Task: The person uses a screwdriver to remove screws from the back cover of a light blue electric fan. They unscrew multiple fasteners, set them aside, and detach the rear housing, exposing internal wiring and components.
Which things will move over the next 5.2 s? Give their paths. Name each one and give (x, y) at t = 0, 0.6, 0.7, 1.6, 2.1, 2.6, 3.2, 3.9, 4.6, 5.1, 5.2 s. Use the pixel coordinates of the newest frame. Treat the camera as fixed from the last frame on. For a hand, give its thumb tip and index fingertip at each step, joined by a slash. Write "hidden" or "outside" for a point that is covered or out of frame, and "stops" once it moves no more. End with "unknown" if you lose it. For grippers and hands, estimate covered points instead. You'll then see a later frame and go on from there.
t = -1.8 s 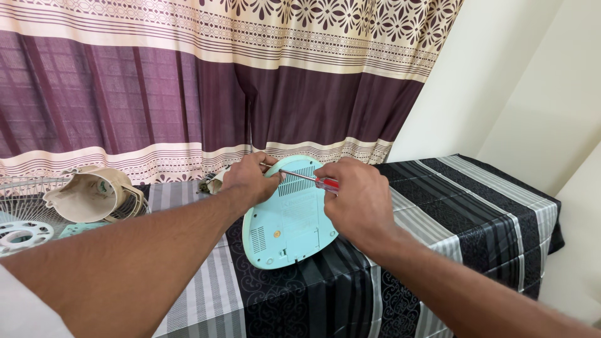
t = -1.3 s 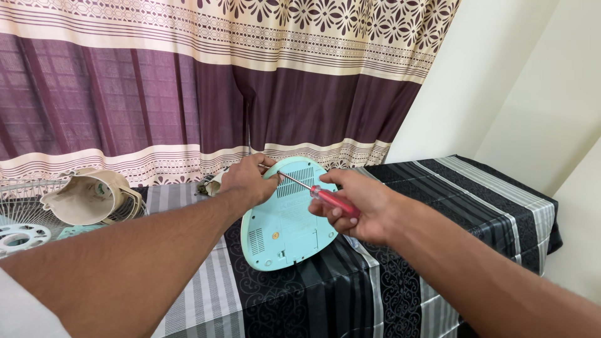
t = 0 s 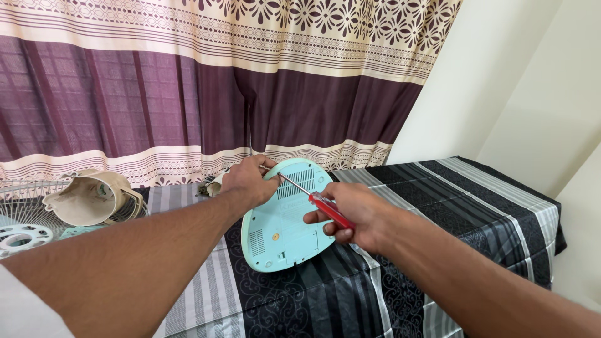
red-handled screwdriver: (316, 199) (319, 197) (322, 198) (319, 189) (319, 186) (322, 182) (317, 179) (316, 179) (311, 177) (315, 178) (316, 179)
right hand: (327, 195)/(316, 202) (326, 210)/(334, 188) (324, 210)/(331, 192) (316, 193)/(324, 188) (320, 197)/(319, 180) (322, 188)/(319, 168) (324, 176)/(330, 172) (317, 186)/(316, 176) (319, 179)/(318, 164) (327, 185)/(310, 175) (326, 186)/(311, 176)

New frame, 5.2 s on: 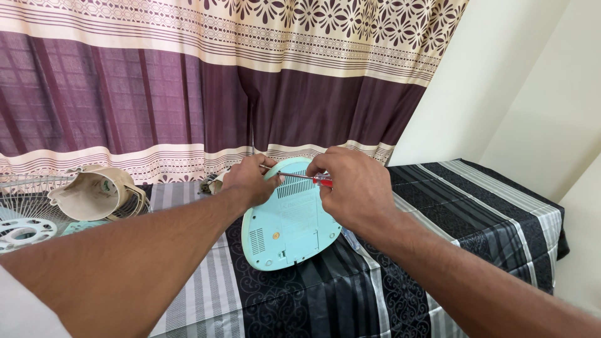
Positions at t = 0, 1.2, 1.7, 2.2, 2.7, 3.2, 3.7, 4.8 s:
red-handled screwdriver: (317, 180) (338, 201) (369, 206) (392, 214) (379, 219) (368, 224) (367, 225) (371, 239)
left hand: (284, 181)/(275, 170) (339, 210)/(329, 198) (368, 221)/(362, 205) (390, 227)/(383, 212) (384, 227)/(372, 220) (375, 233)/(366, 229) (374, 239)/(366, 231) (385, 221)/(373, 219)
right hand: (328, 187)/(312, 177) (342, 192)/(337, 194) (367, 205)/(364, 202) (390, 214)/(387, 210) (379, 221)/(375, 218) (369, 226)/(366, 224) (370, 231)/(366, 226) (376, 210)/(372, 212)

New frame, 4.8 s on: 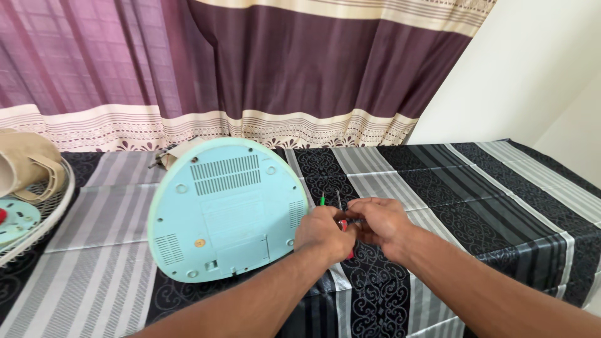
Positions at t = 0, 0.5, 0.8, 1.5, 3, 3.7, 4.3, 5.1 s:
left hand: (358, 227)/(346, 220) (317, 230)/(310, 222) (273, 228)/(268, 216) (160, 182)/(155, 165) (171, 179)/(175, 152) (172, 178)/(178, 154) (164, 181)/(172, 151) (180, 189)/(189, 185)
right hand: (353, 207)/(350, 207) (318, 198)/(318, 199) (284, 193)/(284, 193) (198, 170)/(208, 179) (184, 157)/(192, 172) (185, 166)/(204, 168) (178, 166)/(192, 177) (188, 200)/(209, 204)

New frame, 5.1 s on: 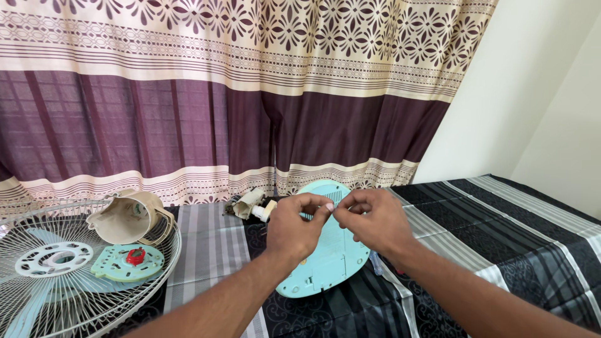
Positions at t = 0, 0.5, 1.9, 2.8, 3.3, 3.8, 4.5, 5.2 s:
small metal screw: (334, 208) (357, 219) (410, 196) (384, 187) (361, 206) (350, 220) stops
left hand: (332, 205)/(330, 205) (351, 221)/(349, 221) (409, 197)/(404, 196) (383, 189)/(379, 190) (374, 213)/(360, 211) (374, 224)/(352, 221) (363, 226)/(348, 221) (366, 232)/(348, 226)
right hand: (336, 212)/(340, 217) (362, 223)/(362, 222) (419, 195)/(413, 199) (390, 186)/(384, 191) (368, 201)/(363, 206) (357, 214)/(355, 221) stops

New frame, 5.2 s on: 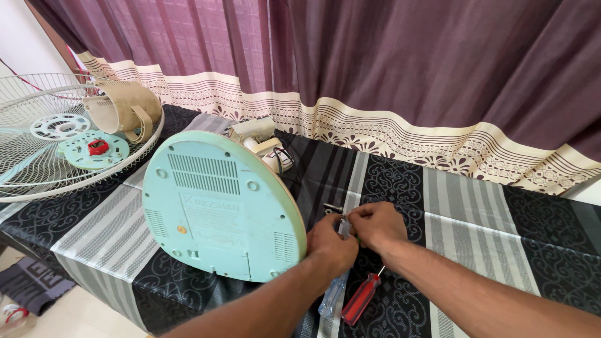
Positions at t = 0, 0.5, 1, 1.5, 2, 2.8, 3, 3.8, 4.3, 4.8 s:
red-handled screwdriver: (372, 281) (372, 281) (372, 281) (372, 281) (364, 305) (396, 285) (375, 288) (222, 219) (115, 234) (118, 265)
small metal screw: (344, 217) (343, 218) (337, 219) (331, 220) (331, 220) hidden hidden hidden hidden hidden
left hand: (351, 242)/(340, 218) (352, 236)/(334, 212) (364, 239)/(360, 230) (361, 247)/(367, 250) (356, 243)/(363, 267) (363, 250)/(377, 266) (331, 253)/(352, 257) (100, 239)/(147, 216) outside/(24, 260) outside/(22, 290)
right hand: (351, 215)/(350, 220) (353, 218)/(348, 218) (374, 220)/(372, 225) (384, 264)/(376, 278) (358, 290)/(359, 292) (380, 259)/(360, 267) (358, 276)/(344, 282) (132, 244)/(138, 251) outside outside

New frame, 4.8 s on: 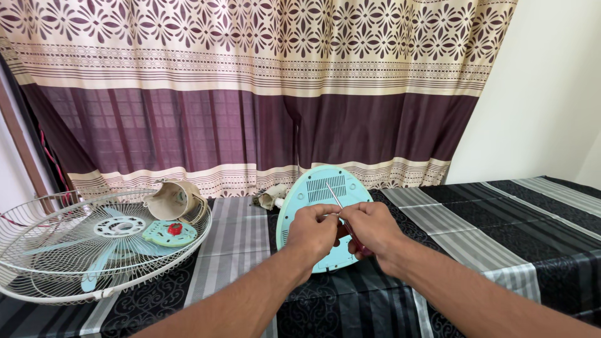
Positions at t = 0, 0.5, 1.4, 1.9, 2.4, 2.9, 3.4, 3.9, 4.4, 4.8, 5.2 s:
red-handled screwdriver: (345, 216) (342, 233) (303, 265) (303, 251) (294, 238) (300, 240) (303, 240) (310, 244) (310, 239) stops
left hand: (334, 217)/(341, 213) (332, 237)/(337, 231) (288, 252)/(294, 247) (286, 236)/(282, 202) (295, 229)/(287, 207) stops
right hand: (343, 211)/(340, 223) (343, 229)/(337, 236) (295, 257)/(294, 264) (302, 243)/(296, 249) (294, 243)/(297, 243) (290, 240)/(300, 233) (295, 249)/(306, 237) (307, 236)/(293, 249) (304, 244)/(322, 251) (304, 238)/(312, 235) (315, 232)/(298, 248)

